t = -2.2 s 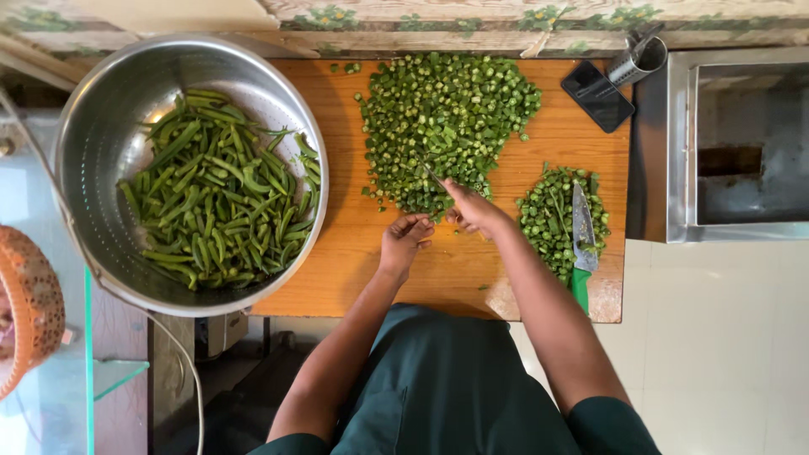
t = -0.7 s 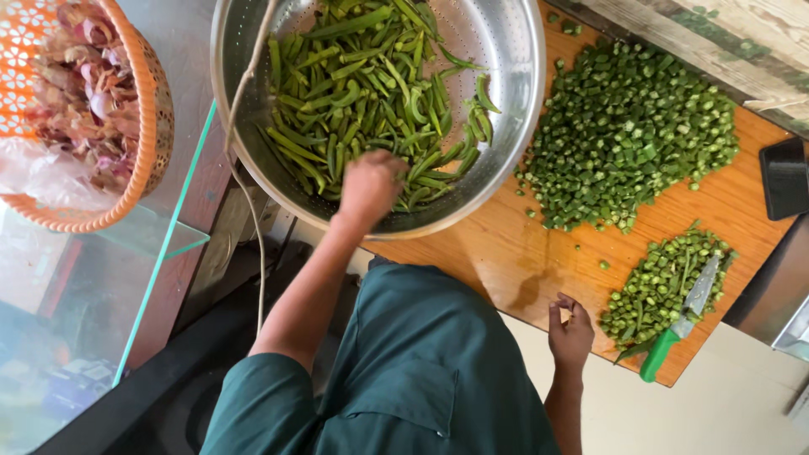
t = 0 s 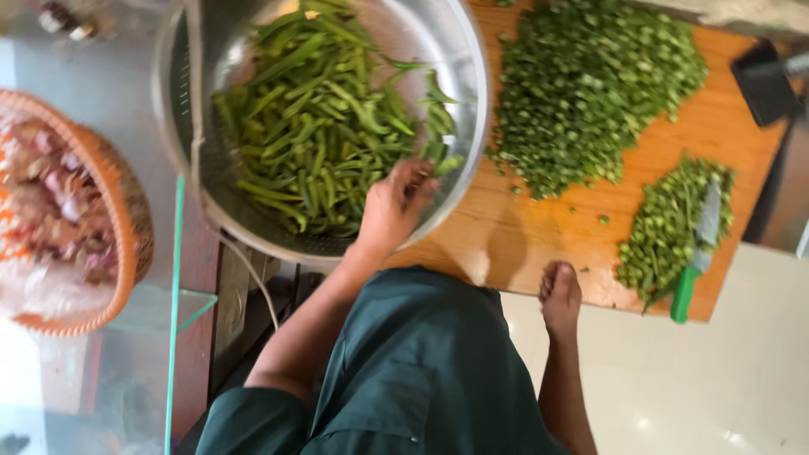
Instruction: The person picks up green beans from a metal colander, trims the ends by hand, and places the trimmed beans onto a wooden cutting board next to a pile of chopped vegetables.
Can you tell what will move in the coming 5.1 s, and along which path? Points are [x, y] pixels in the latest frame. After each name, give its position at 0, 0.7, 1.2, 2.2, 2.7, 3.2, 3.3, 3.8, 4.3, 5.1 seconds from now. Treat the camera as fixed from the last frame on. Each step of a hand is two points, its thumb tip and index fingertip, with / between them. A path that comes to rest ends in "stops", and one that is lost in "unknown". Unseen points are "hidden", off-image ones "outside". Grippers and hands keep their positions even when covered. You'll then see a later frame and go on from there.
small thin knife: hidden hidden hidden [677, 201] [654, 207] [634, 212] [620, 236] [610, 252] [600, 267] [663, 222]
green okra pod: hidden [696, 309] [733, 279] [637, 123] [622, 105] hidden hidden hidden hidden hidden
left hand: [429, 186]/[423, 173] [699, 318]/[693, 303] [725, 280]/[707, 272] [642, 124]/[628, 119] [636, 103]/[626, 102] [604, 219]/[603, 215] [613, 237]/[611, 230] [403, 142]/[398, 131] [415, 113]/[411, 109] [631, 233]/[632, 228]
right hand: [568, 266]/[548, 272] [711, 321]/[678, 325] [742, 296]/[708, 298] [665, 111]/[642, 145] [636, 99]/[612, 131] [617, 217]/[618, 208] [618, 238]/[620, 230] [649, 287]/[657, 284] [588, 285]/[594, 280] [658, 239]/[640, 250]

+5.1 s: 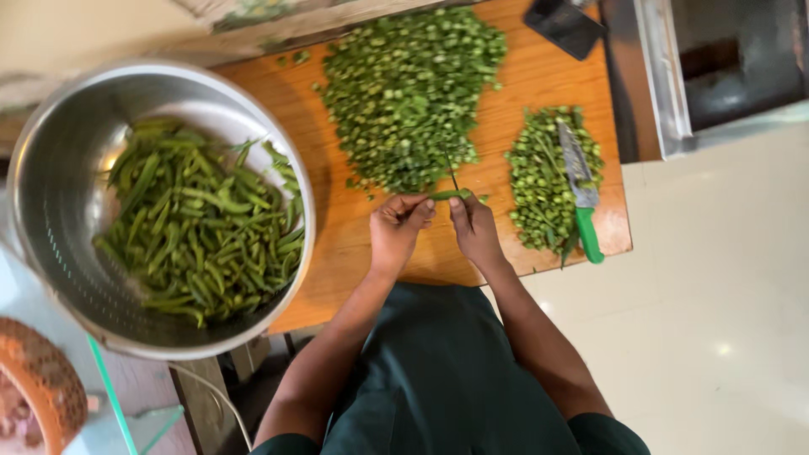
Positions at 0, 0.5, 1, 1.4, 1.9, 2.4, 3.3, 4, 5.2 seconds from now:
small thin knife: [454, 182] hidden hidden hidden hidden hidden hidden [481, 243] hidden
green okra pod: [447, 195] [557, 214] [548, 180] [453, 127] [408, 104] [416, 122] hidden hidden hidden
left hand: [428, 203]/[429, 199] [547, 217]/[548, 213] [538, 181]/[538, 179] [444, 129]/[439, 130] [398, 103]/[398, 105] [405, 125]/[404, 127] [234, 241]/[216, 232] [294, 226]/[300, 219] [538, 209]/[533, 204]
right hand: [453, 198]/[455, 212] [572, 222]/[556, 238] [563, 194]/[549, 207] [471, 122]/[477, 150] [419, 93]/[425, 123] [432, 114]/[435, 144] [505, 247]/[508, 237] [477, 264]/[480, 253] [580, 216]/[562, 229]

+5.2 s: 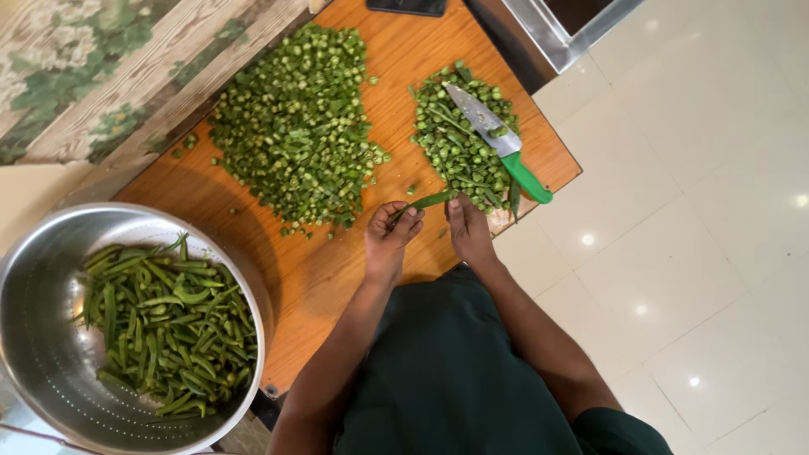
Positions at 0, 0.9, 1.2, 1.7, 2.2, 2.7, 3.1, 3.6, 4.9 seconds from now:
small thin knife: hidden hidden hidden hidden hidden hidden hidden [367, 182] [393, 193]
green okra pod: [429, 201] [413, 172] [334, 177] [277, 175] [281, 164] [282, 159] [286, 162] hidden hidden
left hand: [410, 211]/[407, 207] [391, 188]/[391, 183] [322, 197]/[322, 191] [267, 189]/[268, 184] [273, 172]/[274, 168] [274, 168]/[278, 159] [276, 163]/[286, 159] [363, 201]/[374, 194] [438, 296]/[442, 302]
right hand: [452, 201]/[450, 216] [435, 177]/[438, 192] [348, 165]/[371, 182] [286, 155]/[311, 172] [286, 148]/[318, 170] [283, 156]/[295, 166] [287, 153]/[304, 170] [372, 202]/[368, 196] [397, 204]/[379, 215]

